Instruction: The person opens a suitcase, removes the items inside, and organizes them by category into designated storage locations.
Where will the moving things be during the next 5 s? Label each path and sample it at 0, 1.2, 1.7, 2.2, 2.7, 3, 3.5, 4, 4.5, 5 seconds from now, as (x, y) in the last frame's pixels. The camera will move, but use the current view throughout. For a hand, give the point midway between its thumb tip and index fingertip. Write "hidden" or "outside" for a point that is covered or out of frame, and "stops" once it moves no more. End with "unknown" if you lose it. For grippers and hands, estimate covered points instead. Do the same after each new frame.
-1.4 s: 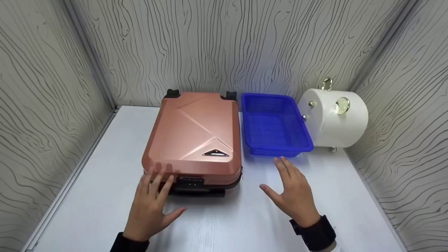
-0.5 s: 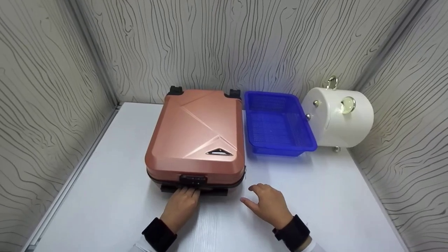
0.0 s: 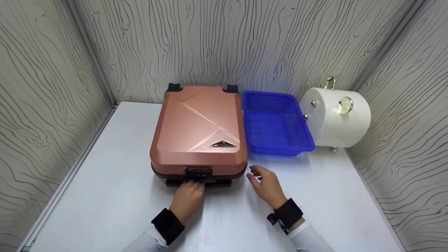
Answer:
left hand: (205, 192) (203, 191) (204, 192) (202, 189) (210, 193) (209, 191) (203, 194) (165, 194) (150, 171) (157, 149)
right hand: (254, 178) (247, 192) (214, 193) (214, 190) (222, 168) stops

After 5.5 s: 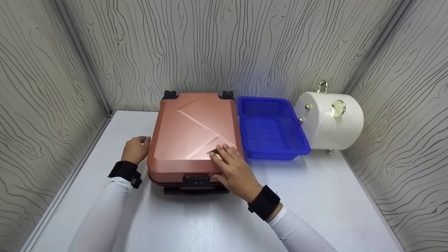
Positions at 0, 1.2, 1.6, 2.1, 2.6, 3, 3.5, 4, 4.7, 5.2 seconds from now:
rose gold hard-shell suitcase: (195, 141) (186, 141) (173, 145) (175, 146) (176, 146) (180, 138) (182, 138) (182, 145) (184, 143) (183, 141)
left hand: (156, 144) (164, 150) (169, 166) (141, 137) (146, 137) (153, 147) (167, 171) (170, 177) (171, 174) (174, 171)
right hand: (218, 171) (235, 156) (233, 148) (196, 179) (188, 189) (216, 170) (240, 150) (240, 154) (216, 182) (214, 184)

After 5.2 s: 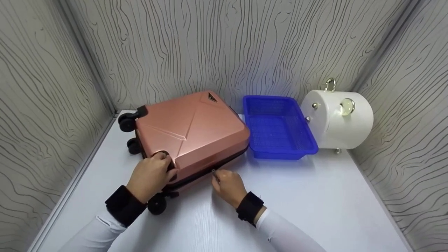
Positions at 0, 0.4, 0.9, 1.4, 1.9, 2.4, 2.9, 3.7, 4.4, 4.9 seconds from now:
left hand: (179, 173) (179, 173) (162, 175) (164, 190) (207, 194) (176, 157) (150, 157) (173, 165) (173, 160) (173, 160)
right hand: (220, 185) (189, 201) (213, 165) (217, 159) (230, 144) (223, 161) (210, 183) (252, 149) (251, 173) (241, 186)

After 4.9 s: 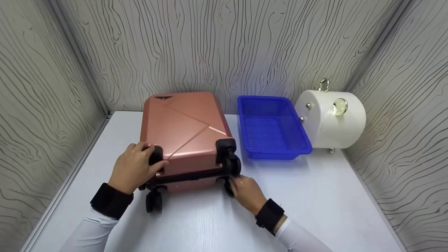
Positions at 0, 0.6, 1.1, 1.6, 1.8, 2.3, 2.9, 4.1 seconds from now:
left hand: (167, 161) (166, 161) (166, 161) (167, 161) (167, 161) (162, 172) (173, 197) (158, 205)
right hand: (235, 186) (208, 190) (185, 194) (176, 196) (174, 196) (196, 160) (216, 157) (224, 156)

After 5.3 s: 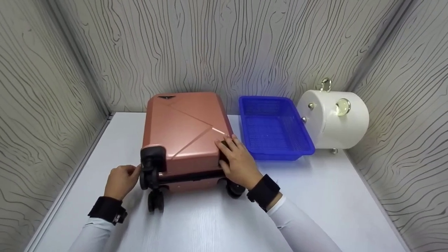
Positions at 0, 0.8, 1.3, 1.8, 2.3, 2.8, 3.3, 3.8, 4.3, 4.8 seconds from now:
rose gold hard-shell suitcase: (188, 141) (188, 142) (182, 136) (174, 133) (158, 137) (155, 138) (156, 141) (154, 146) stops
left hand: (146, 176) (185, 172) (185, 162) (161, 154) (120, 151) (109, 151) (103, 164) (102, 176) (100, 184) (117, 178)
right hand: (225, 156) (234, 164) (219, 149) (212, 151) (219, 184) (225, 186) (236, 185) stops

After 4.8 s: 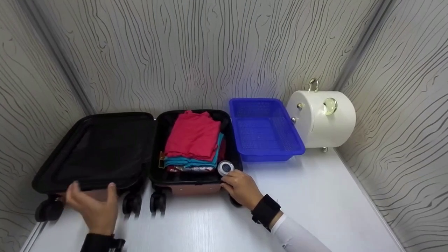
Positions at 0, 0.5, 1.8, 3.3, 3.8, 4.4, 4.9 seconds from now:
blue plastic basket: (265, 130) (265, 130) (271, 147) (281, 167) stops
left hand: (106, 186) (195, 189) (190, 189) (193, 138) (185, 126) (184, 141) (180, 142)
right hand: (226, 188) (227, 185) (267, 187) (242, 145) (226, 130) (214, 142) (213, 145)

